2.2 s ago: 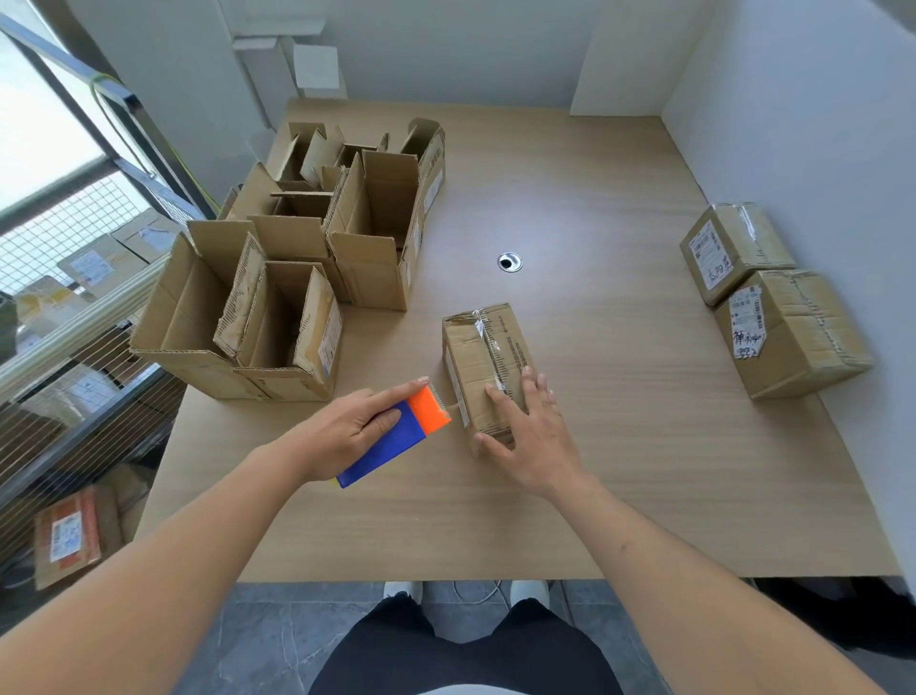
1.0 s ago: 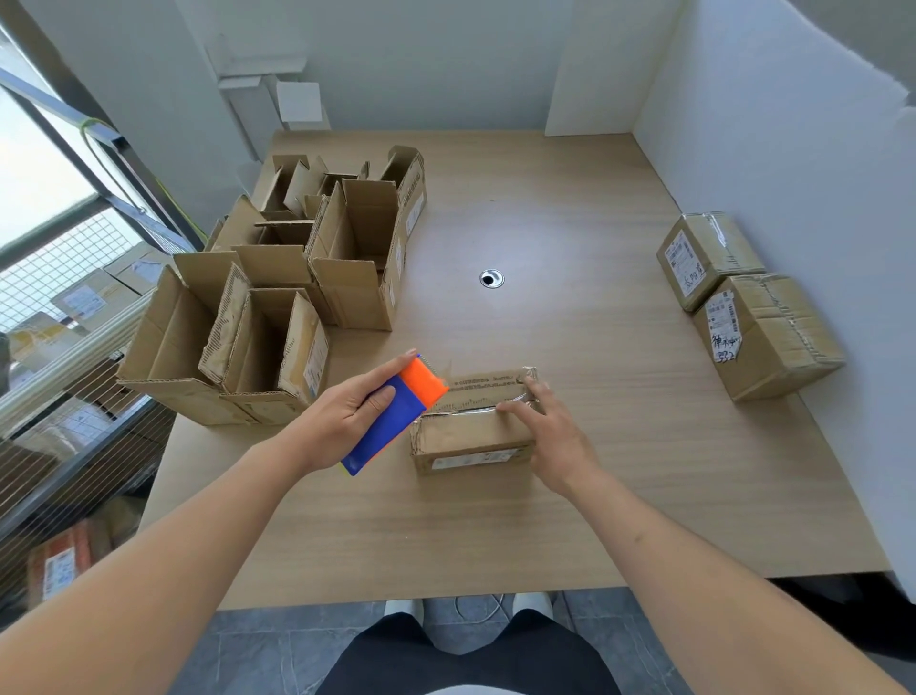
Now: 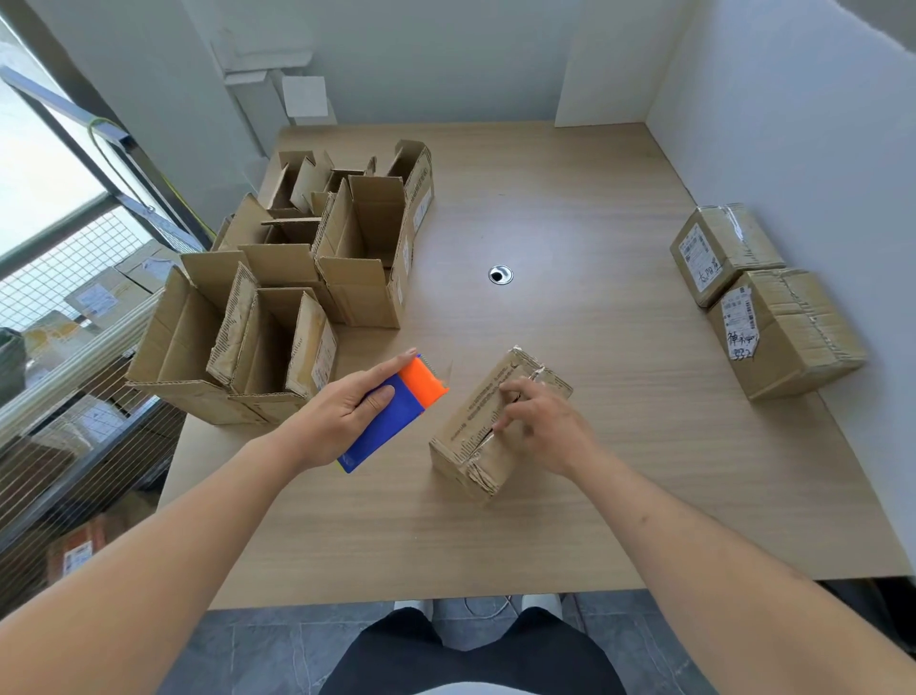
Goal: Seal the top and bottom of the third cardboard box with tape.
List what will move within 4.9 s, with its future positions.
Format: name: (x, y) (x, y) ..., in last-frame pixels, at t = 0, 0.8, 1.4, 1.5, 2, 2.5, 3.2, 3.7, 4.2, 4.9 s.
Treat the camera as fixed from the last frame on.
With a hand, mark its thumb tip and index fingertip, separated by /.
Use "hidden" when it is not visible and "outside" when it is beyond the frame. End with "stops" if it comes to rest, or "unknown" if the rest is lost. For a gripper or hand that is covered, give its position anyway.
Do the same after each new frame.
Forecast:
blue and orange tape dispenser: (389, 414) (395, 433) (411, 430) (413, 429) (422, 425) (437, 423) (442, 418) (463, 424) (458, 451) (402, 440)
small taped cardboard box with printed flap: (498, 421) (506, 398) stops
left hand: (393, 387)/(413, 353) (402, 407)/(425, 371) (412, 407)/(436, 368) (413, 406)/(436, 365) (422, 403)/(445, 359) (438, 406)/(463, 362) (444, 400)/(473, 358) (465, 405)/(498, 367) (468, 428)/(505, 400) (422, 424)/(454, 401)
right hand: (517, 428)/(498, 425) (468, 412)/(462, 371) (485, 375)/(489, 386) (487, 373)/(490, 385) (497, 371)/(500, 380) (512, 377)/(515, 384) (494, 389)/(514, 382) (510, 402)/(534, 386) (532, 430)/(560, 430) (573, 438)/(599, 443)

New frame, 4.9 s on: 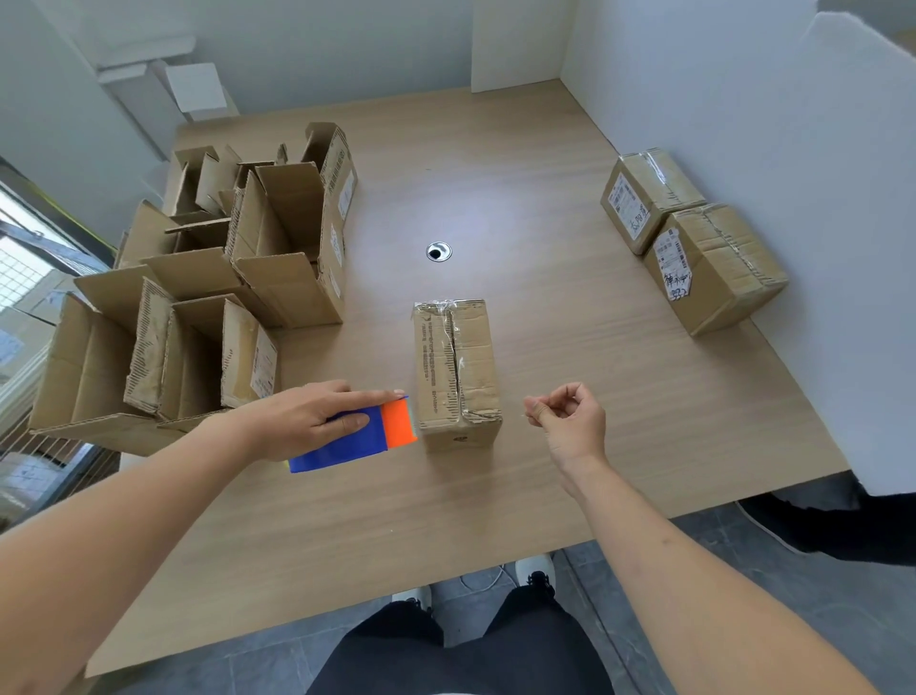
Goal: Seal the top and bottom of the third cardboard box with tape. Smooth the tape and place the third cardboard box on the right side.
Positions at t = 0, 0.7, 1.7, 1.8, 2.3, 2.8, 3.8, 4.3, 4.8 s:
blue and orange tape dispenser: (351, 437) (370, 427) (385, 432) (392, 432) (394, 440) (371, 446) (377, 422) (373, 411) (372, 433)
small taped cardboard box with printed flap: (457, 371) (457, 371) (462, 371) (464, 368) (461, 360) (461, 357) (456, 352) stops
left hand: (368, 416)/(400, 387) (380, 419)/(415, 395) (401, 417)/(430, 391) (409, 417)/(438, 392) (401, 433)/(428, 398) (381, 434)/(405, 402) (390, 397)/(408, 373) (385, 398)/(398, 364) (387, 441)/(399, 394)
right hand: (528, 403)/(553, 402) (538, 416)/(559, 410) (516, 388)/(512, 404) (502, 393)/(519, 358) (476, 423)/(474, 375) (471, 423)/(471, 371) (452, 420)/(474, 363) (449, 413)/(457, 349) (446, 411)/(455, 349)

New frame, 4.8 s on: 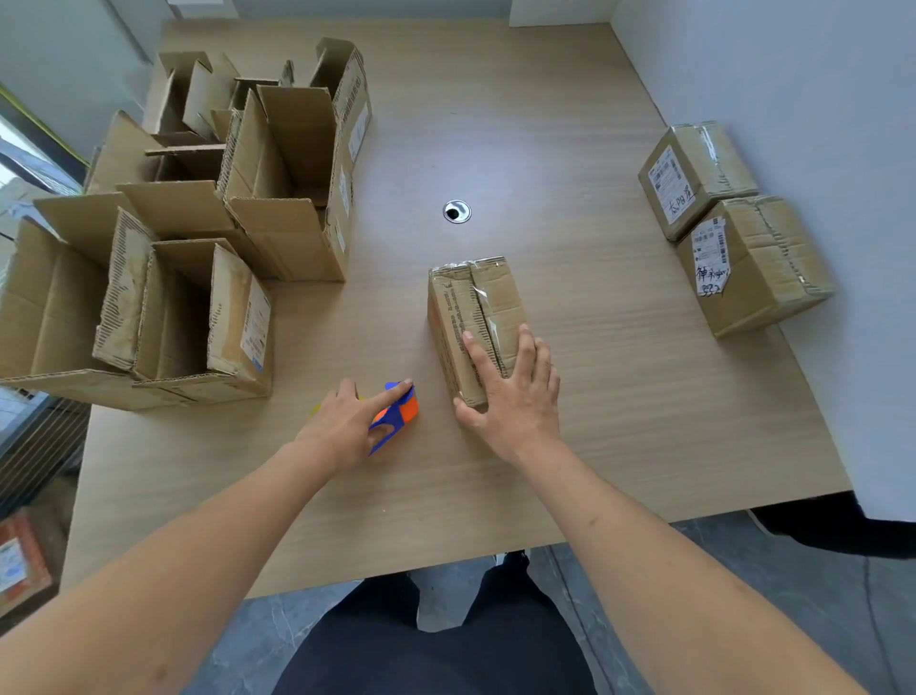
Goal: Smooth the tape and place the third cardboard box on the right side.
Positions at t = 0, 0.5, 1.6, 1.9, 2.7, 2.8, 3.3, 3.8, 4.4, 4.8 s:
blue and orange tape dispenser: (379, 420) (391, 419) (350, 429) stops
small taped cardboard box with printed flap: (479, 331) (482, 337) (497, 343) (520, 361) (537, 372) (541, 372) (543, 362) (516, 344) (510, 323) (501, 309)
left hand: (389, 419)/(405, 371) (415, 403)/(421, 360) (490, 418)/(490, 407) (503, 397)/(525, 373) (487, 397)/(504, 352) (494, 390)/(501, 339) (466, 400)/(500, 369) (472, 413)/(494, 364) (472, 405)/(476, 375) (429, 391)/(450, 343)
right hand: (457, 397)/(474, 331) (447, 418)/(477, 336) (540, 410)/(532, 373) (519, 436)/(532, 359) (546, 432)/(526, 356) (553, 429)/(529, 348) (502, 385)/(521, 333) (507, 414)/(505, 341) (539, 391)/(537, 349) (465, 384)/(521, 325)

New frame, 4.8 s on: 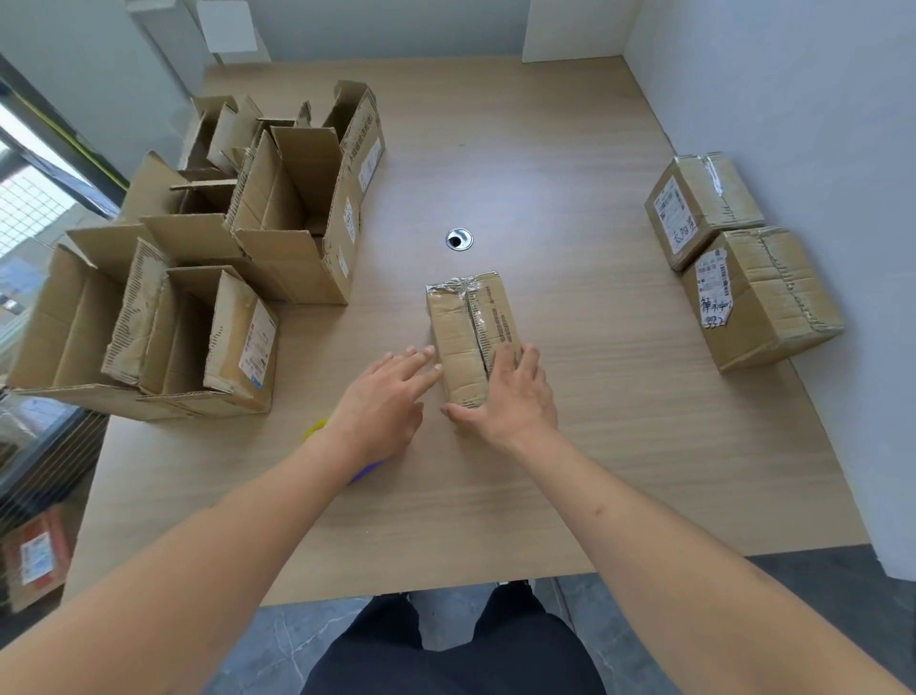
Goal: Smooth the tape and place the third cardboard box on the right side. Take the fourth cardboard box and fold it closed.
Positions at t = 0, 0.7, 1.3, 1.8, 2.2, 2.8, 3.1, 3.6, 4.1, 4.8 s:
small taped cardboard box with printed flap: (474, 340) (499, 360) (650, 386) (791, 455) (792, 437) (776, 416) (770, 413) (803, 426) stops
left hand: (409, 416)/(432, 370) (407, 362)/(417, 309) (602, 398)/(611, 326) (841, 514)/(826, 432) (847, 448)/(827, 389) (800, 404)/(783, 368) (806, 419)/(783, 381) (755, 439)/(716, 386) (431, 511)/(393, 446) (155, 437)/(139, 390)
right hand: (443, 411)/(504, 354) (438, 404)/(512, 343) (647, 477)/(751, 395) (894, 589)/outside (884, 522)/outside (832, 461)/(901, 409) (845, 452)/(891, 405) (781, 443)/(769, 386) (462, 498)/(456, 429) (183, 419)/(191, 387)

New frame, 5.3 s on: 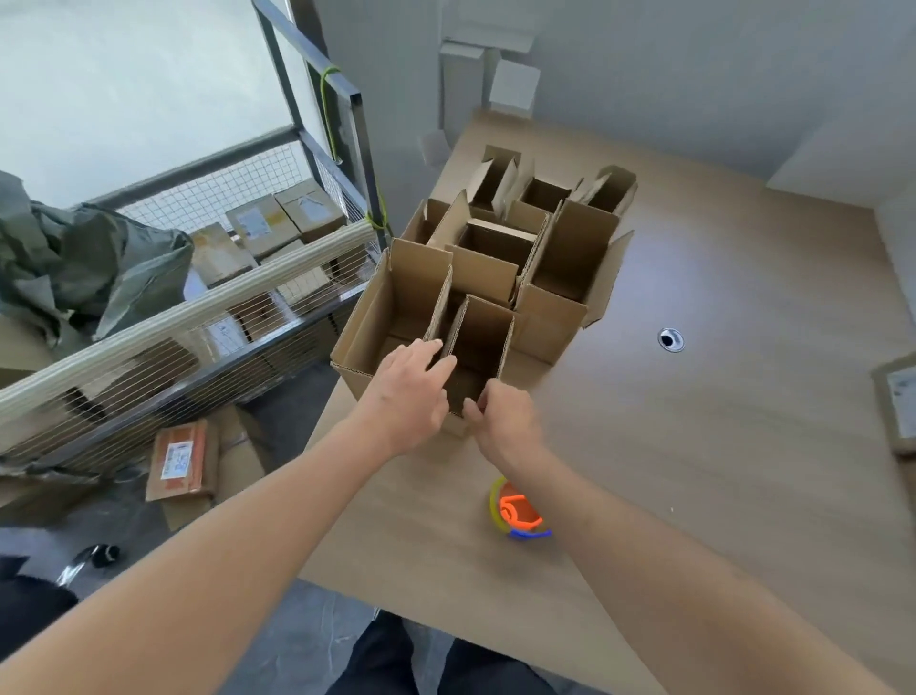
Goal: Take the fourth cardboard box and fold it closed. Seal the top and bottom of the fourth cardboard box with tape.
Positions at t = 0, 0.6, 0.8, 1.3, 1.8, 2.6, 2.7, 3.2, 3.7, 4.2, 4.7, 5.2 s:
blue and orange tape dispenser: (521, 510) (521, 510) (521, 510) (521, 510) (521, 510) (521, 510) (521, 510) (521, 510) (521, 510) (540, 506) (562, 442) (581, 443)
small plain cardboard box: (475, 358) (483, 375) (509, 376) (637, 440) (650, 442) (646, 430) (645, 433) (649, 434) (648, 429) (648, 442) (632, 469) (659, 494)
left hand: (442, 390)/(450, 354) (442, 389)/(460, 356) (473, 394)/(492, 358) (601, 421)/(595, 388) (613, 426)/(601, 409) (627, 458)/(619, 427) (623, 441)/(618, 425) (623, 423)/(597, 406) (585, 473)/(587, 421) (528, 540)/(570, 478) (555, 473)/(592, 421) (554, 457)/(629, 436)
right hand: (469, 400)/(481, 407) (479, 428)/(511, 387) (533, 443)/(543, 387) (732, 507)/(700, 442) (743, 494)/(701, 433) (692, 458)/(690, 415) (681, 454)/(697, 405) (652, 460)/(676, 423) (659, 457)/(668, 423) (661, 458)/(663, 426) (629, 487)/(630, 450) (643, 468)/(644, 444)

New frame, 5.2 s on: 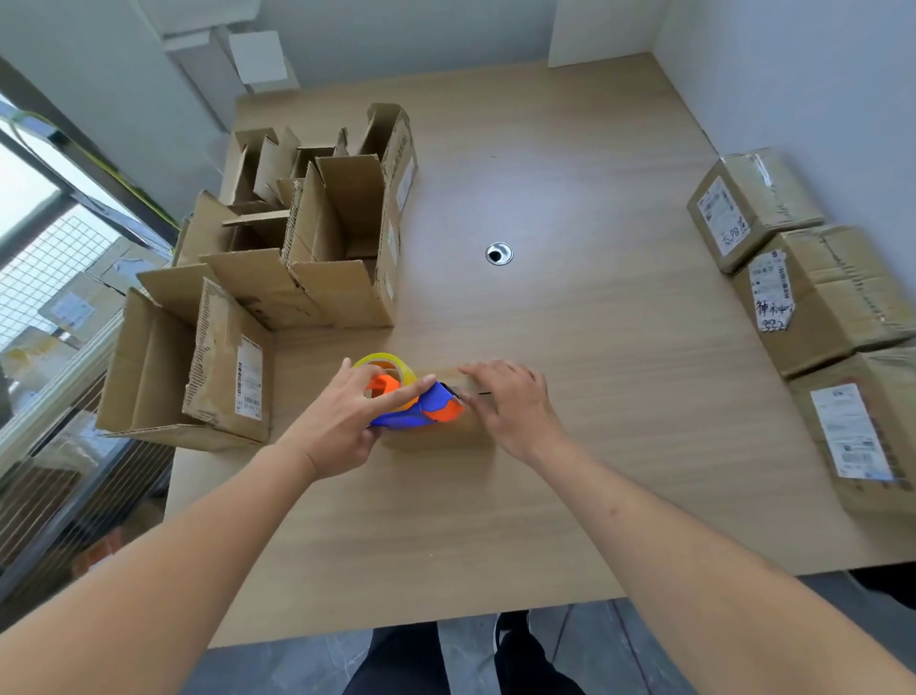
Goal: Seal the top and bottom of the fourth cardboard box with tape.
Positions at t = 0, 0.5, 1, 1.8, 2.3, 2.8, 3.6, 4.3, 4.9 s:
blue and orange tape dispenser: (406, 396) (409, 396) (410, 398) (413, 398) (414, 399) (415, 402) (411, 404) (338, 415) (378, 427)
small plain cardboard box: (447, 418) (450, 417) (450, 417) (450, 417) (450, 417) (446, 405) (421, 398) (402, 404) (428, 397)
left hand: (378, 422)/(425, 372) (377, 426)/(432, 374) (409, 419)/(431, 372) (409, 409)/(438, 367) (411, 411)/(439, 368) (410, 414)/(437, 370) (407, 400)/(436, 361) (335, 407)/(365, 388) (372, 416)/(402, 378)
right hand: (466, 393)/(463, 369) (463, 387)/(453, 384) (471, 391)/(459, 389) (523, 390)/(518, 395) (511, 388)/(509, 393) (500, 388)/(503, 362) (479, 381)/(484, 359) (475, 383)/(483, 360) (460, 395)/(482, 356)

